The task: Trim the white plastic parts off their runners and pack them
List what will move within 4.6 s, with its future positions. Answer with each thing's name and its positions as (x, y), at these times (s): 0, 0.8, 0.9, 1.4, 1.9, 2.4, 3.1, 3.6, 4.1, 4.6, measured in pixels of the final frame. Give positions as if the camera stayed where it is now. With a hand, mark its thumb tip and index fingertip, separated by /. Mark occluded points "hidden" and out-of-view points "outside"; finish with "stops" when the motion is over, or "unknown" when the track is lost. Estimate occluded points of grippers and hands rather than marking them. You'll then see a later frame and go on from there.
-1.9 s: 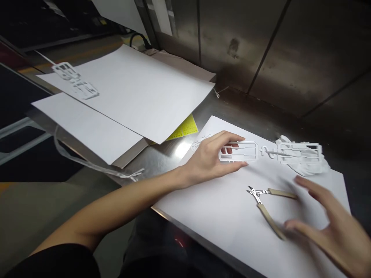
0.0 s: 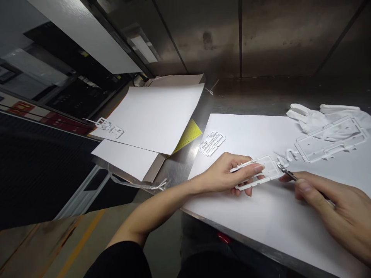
beige-handled cutters: (293, 177) (317, 179) (314, 179) (323, 171) (307, 138) (324, 129) (297, 172) (295, 171) (289, 169) (293, 172)
white plastic frame: (256, 173) (259, 175) (258, 174) (249, 173) (234, 136) (209, 144) stops
white plastic frame: (332, 140) (246, 129) (246, 129) (246, 129) (255, 128) (264, 126) (255, 148) (255, 155) (256, 160) (257, 160)
white plastic runner: (288, 157) (260, 145) (260, 145) (260, 145) (272, 141) (285, 138) (280, 137) (280, 144) (280, 149) (282, 149)
left hand: (270, 172)/(256, 183) (271, 171)/(259, 186) (271, 172)/(259, 185) (267, 172)/(255, 177) (239, 133)/(241, 139) (249, 157)/(248, 111) (260, 163)/(254, 135) (261, 168)/(256, 137) (261, 173)/(260, 143) (261, 176)/(263, 145)
right hand: (298, 184)/(292, 192) (319, 179)/(285, 167) (313, 181)/(283, 168) (313, 178)/(291, 155) (267, 151)/(276, 138) (276, 150)/(296, 137) (291, 167)/(286, 172) (288, 172)/(285, 175) (280, 173)/(280, 176) (286, 175)/(282, 177)

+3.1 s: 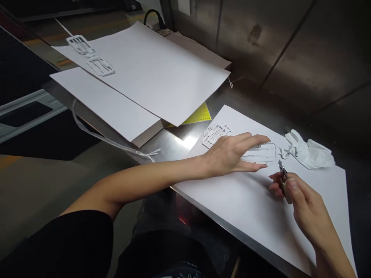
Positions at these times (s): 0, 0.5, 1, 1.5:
white plastic frame: (257, 153) (256, 158) (255, 163) (256, 163)
white plastic runner: (286, 152) (284, 157) (283, 161) (284, 162)
left hand: (265, 166)/(267, 142) (266, 171)/(270, 145) (265, 174)/(273, 151) (264, 177)/(275, 153)
right hand: (286, 177)/(273, 180) (282, 180)/(271, 182) (278, 179)/(268, 182) (280, 182)/(268, 183)

